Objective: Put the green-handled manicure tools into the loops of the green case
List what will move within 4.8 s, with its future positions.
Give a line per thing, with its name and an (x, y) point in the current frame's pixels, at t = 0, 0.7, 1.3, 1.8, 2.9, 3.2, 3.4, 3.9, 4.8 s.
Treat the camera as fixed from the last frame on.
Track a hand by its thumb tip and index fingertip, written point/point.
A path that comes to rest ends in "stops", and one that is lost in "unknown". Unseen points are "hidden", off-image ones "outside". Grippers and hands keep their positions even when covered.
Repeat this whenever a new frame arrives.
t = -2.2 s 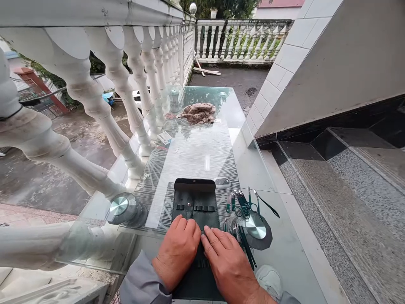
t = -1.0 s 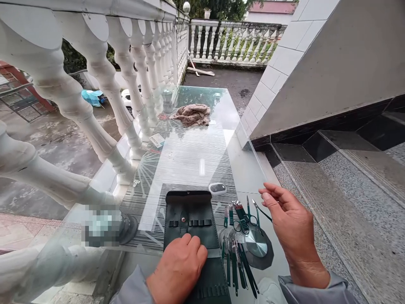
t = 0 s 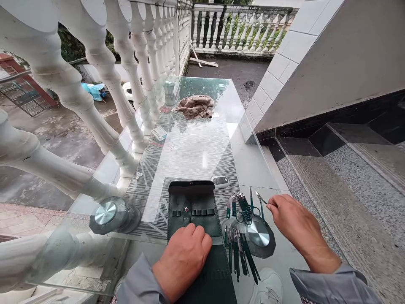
green-handled cuticle nippers: (263, 202) (221, 245) (217, 243) (216, 253) (216, 231) (215, 227) (215, 225) (214, 222) (212, 216)
left hand: (196, 241)/(201, 250) (211, 244)/(217, 230) (208, 239)/(210, 235) (209, 248)/(213, 244) (197, 237)/(200, 226) (198, 240)/(199, 228) (197, 241)/(199, 228) (198, 242)/(200, 229) (207, 253)/(211, 242)
right hand: (270, 204)/(272, 211) (224, 235)/(222, 243) (225, 280)/(219, 234) (226, 274)/(218, 255) (210, 263)/(207, 248) (209, 259)/(206, 240) (211, 252)/(208, 234) (211, 249)/(210, 232) (228, 241)/(215, 226)

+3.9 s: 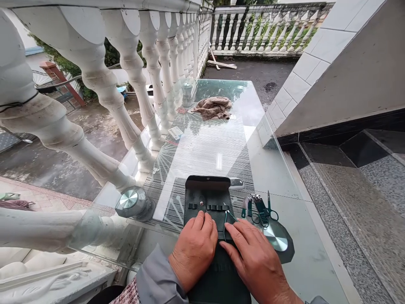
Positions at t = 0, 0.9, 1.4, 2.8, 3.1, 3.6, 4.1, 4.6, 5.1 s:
large nail clipper: (261, 208) (261, 208) (261, 208) (261, 208) (258, 201) (261, 197) (250, 204) (228, 209) (218, 208)
left hand: (213, 234)/(215, 223) (222, 245)/(226, 236) (223, 242)/(227, 234) (223, 236)/(229, 229) (223, 236)/(228, 228) (226, 238)/(229, 230) (220, 225)/(224, 222) (197, 206)/(204, 202) (210, 235)/(211, 234)
right hand: (227, 241)/(226, 226) (244, 235)/(232, 221) (268, 211)/(265, 209) (268, 198)/(265, 196) (256, 204)/(256, 199) (261, 202)/(263, 189) (249, 199)/(248, 192) (231, 205)/(222, 190) (217, 203)/(223, 194)

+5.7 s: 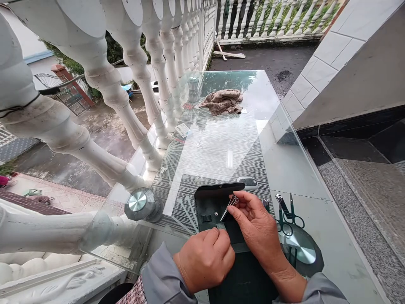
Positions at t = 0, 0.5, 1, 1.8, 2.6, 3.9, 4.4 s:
green manicure case: (232, 241) (228, 243) (225, 243) (225, 249) (228, 251) (236, 246) (237, 246)
large nail clipper: (228, 208) (220, 212) (215, 214) (215, 214) (217, 212) (218, 216) (218, 216)
left hand: (230, 252)/(227, 250) (205, 228)/(210, 214) (206, 232)/(209, 223) (212, 225)/(210, 227) (207, 222)/(211, 226) (229, 231)/(231, 224) (239, 245)/(227, 250)
right hand: (230, 206)/(233, 194) (227, 210)/(218, 195) (223, 214)/(210, 198) (217, 208)/(206, 202) (218, 203)/(211, 198) (298, 210)/(295, 209) (280, 218)/(281, 222)

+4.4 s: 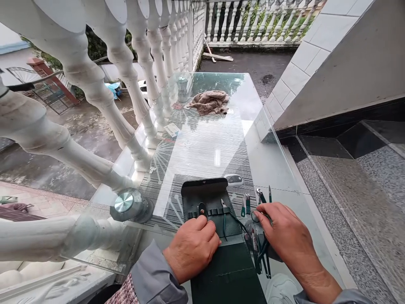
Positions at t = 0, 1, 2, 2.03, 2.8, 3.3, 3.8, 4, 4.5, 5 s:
green manicure scissors: (257, 214) (260, 217) hidden hidden (224, 247) (224, 244) (221, 245) (224, 240) (224, 238) (224, 236)
left hand: (220, 238)/(210, 244) (232, 265)/(219, 265) (232, 264)/(219, 263) (231, 264)/(221, 262) (218, 251)/(221, 239) (220, 245)/(222, 235) (216, 237)/(213, 246) (218, 241)/(215, 246) stops
right hand: (258, 211)/(259, 214) (260, 208)/(263, 214) (267, 207)/(269, 213) (268, 206)/(270, 212) (243, 258)/(234, 252) (236, 273)/(223, 265) (227, 272)/(219, 267) (229, 266)/(221, 262) (231, 266)/(221, 257) (230, 270)/(219, 253)

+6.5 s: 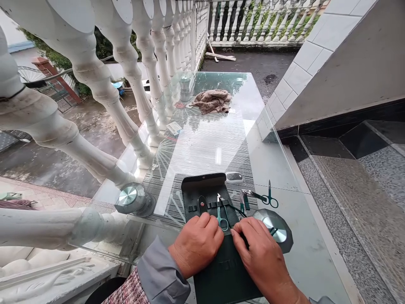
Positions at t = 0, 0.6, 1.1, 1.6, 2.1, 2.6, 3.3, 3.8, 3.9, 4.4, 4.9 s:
small nail clipper: (246, 201) (246, 201) (246, 201) (246, 201) (244, 196) (245, 197) (239, 202) (236, 201) (234, 202) (216, 197) (210, 198)
left hand: (217, 233)/(215, 237) (224, 235)/(224, 229) (230, 244)/(229, 231) (234, 246)/(233, 231) (230, 244)/(231, 230) (228, 244)/(229, 231) (228, 246)/(230, 233) (220, 240)/(222, 228) (220, 240)/(222, 230) (220, 245)/(220, 238) (219, 247)/(217, 244)
right hand: (235, 229)/(237, 239) (237, 229)/(236, 235) (238, 229)/(236, 235) (243, 226)/(242, 226) (244, 198)/(247, 197) (246, 200)/(247, 195) (239, 198)/(234, 188) (236, 197)/(231, 186) (232, 195)/(231, 188) (217, 194)/(220, 189) (212, 192)/(211, 190)

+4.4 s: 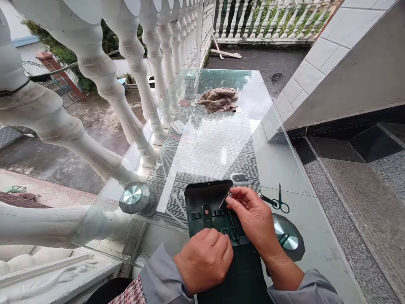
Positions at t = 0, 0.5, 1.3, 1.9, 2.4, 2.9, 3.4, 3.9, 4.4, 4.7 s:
small nail clipper: (225, 200) (218, 201) (219, 203) (219, 215) (218, 217) (219, 213) (219, 213) (219, 213) hidden hidden
slanted dark nail clipper: (266, 199) (266, 199) (266, 199) (266, 199) (266, 199) (266, 199) (267, 199) (259, 197) (214, 200) (212, 200)
left hand: (230, 250)/(229, 243) (229, 252)/(226, 249) (228, 253)/(226, 249) (227, 251)/(225, 250) (227, 250)/(228, 243) (226, 247)/(229, 234) (224, 248)/(228, 235) (225, 252)/(227, 237) (222, 251)/(223, 235) (222, 250)/(223, 234)
right hand: (227, 197)/(230, 191) (221, 194)/(219, 192) (219, 193)/(218, 191) (218, 198)/(219, 208) (225, 200)/(218, 206) (281, 199)/(278, 195) (277, 198)/(270, 192) (254, 200)/(252, 188) (214, 196)/(215, 190) (210, 196)/(212, 193)

